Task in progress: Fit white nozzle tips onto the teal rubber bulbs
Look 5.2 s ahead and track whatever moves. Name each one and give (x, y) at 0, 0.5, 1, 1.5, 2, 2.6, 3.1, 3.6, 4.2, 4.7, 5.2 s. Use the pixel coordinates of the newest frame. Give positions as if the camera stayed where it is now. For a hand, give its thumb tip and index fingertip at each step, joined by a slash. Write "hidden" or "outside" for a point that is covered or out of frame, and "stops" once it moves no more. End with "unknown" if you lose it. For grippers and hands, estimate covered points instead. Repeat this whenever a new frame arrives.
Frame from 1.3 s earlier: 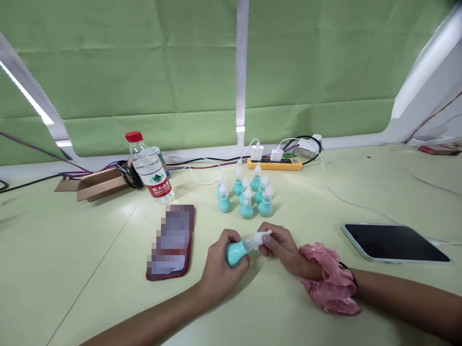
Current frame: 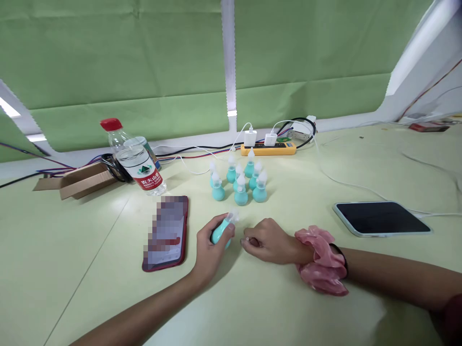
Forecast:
teal rubber bulb: (221, 233) (232, 245) (233, 249) (233, 244) (231, 241) (230, 241) (231, 240) (217, 227) (231, 237) (239, 241) (239, 241)
clear plastic connector: (232, 218) (238, 223) (237, 224) (238, 224) (239, 226) (234, 222) (238, 222) (220, 209) (245, 224) (250, 231) (251, 229)
left hand: (232, 224)/(232, 219) (241, 231)/(238, 227) (241, 230)/(237, 230) (242, 232)/(238, 229) (243, 237)/(241, 228) (238, 231)/(234, 227) (243, 233)/(239, 226) (228, 221)/(225, 215) (245, 236)/(244, 231) (250, 243)/(251, 236) (249, 243)/(248, 247)
right hand: (247, 240)/(262, 245) (249, 226)/(244, 224) (249, 229)/(242, 228) (248, 225)/(242, 224) (249, 229)/(247, 231) (250, 231)/(253, 234) (248, 226)/(244, 226) (251, 226)/(251, 230) (248, 227)/(246, 217) (247, 226)/(256, 237) (243, 217)/(253, 234)

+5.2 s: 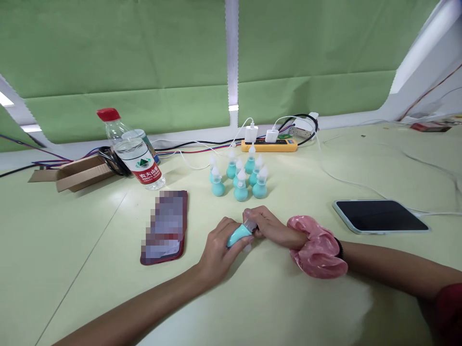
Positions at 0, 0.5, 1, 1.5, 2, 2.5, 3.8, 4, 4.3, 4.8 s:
teal rubber bulb: (239, 235) (228, 223) (232, 219) (232, 219) (232, 219) (232, 218) (231, 213) stops
teal rubber bulb: (260, 190) (260, 190) (260, 190) (260, 190) (260, 190) (261, 189) (269, 229) (268, 228) (269, 228) (275, 208)
white nozzle tip: (263, 173) (263, 173) (263, 173) (263, 173) (263, 173) (264, 173) (238, 231) (238, 231) (238, 230) (238, 225)
clear plastic connector: (250, 224) (261, 215) (272, 200) (258, 222) (256, 226) stops
clear plastic connector: (261, 181) (261, 181) (261, 181) (261, 181) (261, 181) (263, 181) (253, 228) (252, 227) (252, 226) (261, 201)
left hand: (249, 238)/(247, 242) (237, 223)/(237, 212) (234, 220)/(233, 209) (232, 217)/(229, 209) (234, 220)/(231, 209) (232, 221)/(228, 207) (243, 239)/(249, 221) (241, 238)/(250, 222) (239, 238)/(248, 224) (239, 233)/(246, 216)
right hand: (243, 212)/(252, 229) (251, 212)/(268, 221) (259, 200)/(280, 207) (249, 225)/(266, 225) (252, 218)/(263, 218) (258, 187)/(264, 180) (255, 229)/(251, 222) (255, 227)/(251, 220) (255, 226)/(252, 220) (259, 208)/(260, 204)

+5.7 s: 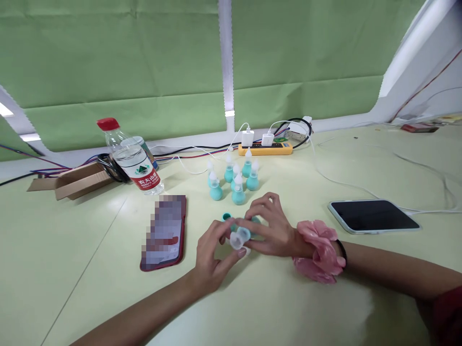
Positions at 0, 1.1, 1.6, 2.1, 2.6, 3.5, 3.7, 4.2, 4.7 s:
teal rubber bulb: (227, 218) (279, 176) (270, 178) stops
teal rubber bulb: (249, 228) (225, 261) (218, 249) (226, 263) (231, 253) (234, 254) (234, 252) (216, 235) (222, 230)
clear plastic connector: (238, 238) (236, 249) (219, 236) (220, 239) (216, 235) (220, 234) (217, 233) (211, 237) (215, 238)
left hand: (239, 249)/(235, 225) (230, 263)/(240, 254) (231, 244)/(221, 235) (227, 254)/(227, 232) (225, 246)/(219, 230) (228, 248)/(222, 229) (226, 246)/(220, 228) (222, 243)/(213, 231) (224, 241)/(215, 229)
right hand: (243, 236)/(239, 226) (275, 175)/(280, 166) (228, 243)/(220, 241) (229, 255)/(220, 237) (229, 239)/(224, 238) (232, 239)/(226, 236) (230, 237)/(225, 236) (223, 239)/(220, 242) (229, 240)/(228, 241)

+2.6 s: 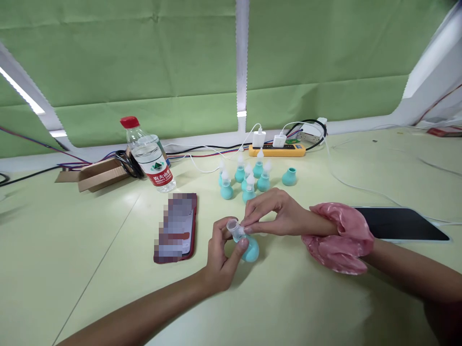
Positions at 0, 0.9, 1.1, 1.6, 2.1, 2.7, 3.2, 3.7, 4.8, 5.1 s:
teal rubber bulb: (249, 249) (251, 250) (252, 248) (235, 230) (240, 226) (244, 227) (240, 223) (246, 227) (229, 230) (232, 230)
clear plastic connector: (235, 230) (238, 229) (236, 228) (230, 231) (234, 233) (235, 238) (234, 227) (241, 232) (232, 214) (243, 219)
left hand: (242, 242)/(237, 226) (245, 244)/(240, 225) (243, 241)/(237, 224) (239, 238)/(233, 226) (241, 237)/(234, 224) (240, 236)/(237, 227) (239, 232)/(233, 221) (244, 237)/(244, 225) (239, 223)/(235, 214) (247, 227)/(244, 229)
right hand: (250, 234)/(243, 233) (253, 234)/(245, 231) (251, 232)/(246, 231) (244, 234)/(240, 237) (249, 235)/(247, 236) (253, 217)/(253, 222) (249, 231)/(241, 230) (254, 235)/(252, 236) (253, 225)/(250, 228) (245, 214)/(243, 207)

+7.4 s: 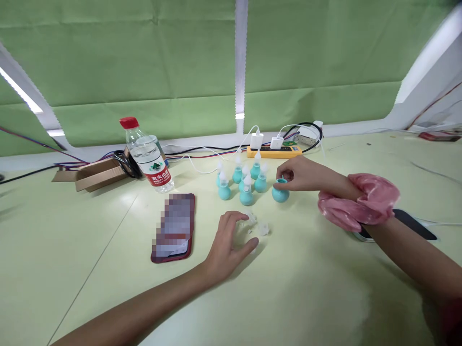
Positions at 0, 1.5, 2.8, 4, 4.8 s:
teal rubber bulb: (280, 191) (275, 182) stops
teal rubber bulb: (246, 197) (259, 204) (253, 215) (269, 234) (277, 244)
white nozzle tip: (248, 180) (236, 206) hidden hidden hidden
clear plastic connector: (247, 188) (247, 205) (235, 210) (240, 207) (244, 212)
left hand: (254, 240)/(250, 222) (235, 227)/(226, 204) (235, 218)/(237, 218) (226, 228)/(236, 227) (232, 229)/(240, 234)
right hand: (276, 185)/(284, 185) (252, 210)/(248, 204) (242, 219)/(238, 213) (246, 217)/(249, 220) (249, 233)/(254, 229)

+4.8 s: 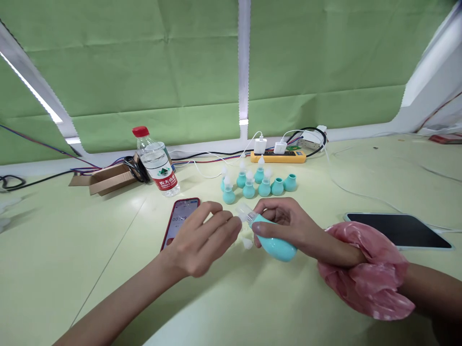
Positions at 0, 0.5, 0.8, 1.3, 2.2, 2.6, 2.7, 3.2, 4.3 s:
teal rubber bulb: (276, 243) (273, 247) (272, 248) (266, 239) (269, 207) (265, 210) (261, 221) (265, 235) (314, 181)
clear plastic connector: (247, 214) (248, 214) (247, 213) (250, 213) (250, 187) (242, 207) (239, 221) (241, 241) hidden
left hand: (236, 229)/(242, 233) (243, 227)/(246, 225) (238, 229)/(247, 225) (242, 231)/(248, 228) (239, 231)/(241, 233) (233, 217)/(238, 216) (235, 219)/(240, 222) (248, 222)/(233, 250) (261, 250)/(265, 233)
right hand: (250, 232)/(255, 230) (251, 235)/(258, 229) (252, 236)/(257, 230) (252, 232)/(254, 222) (260, 191)/(254, 195) (248, 219)/(252, 217) (247, 233)/(250, 229) (252, 255)/(253, 256) (310, 178)/(310, 173)

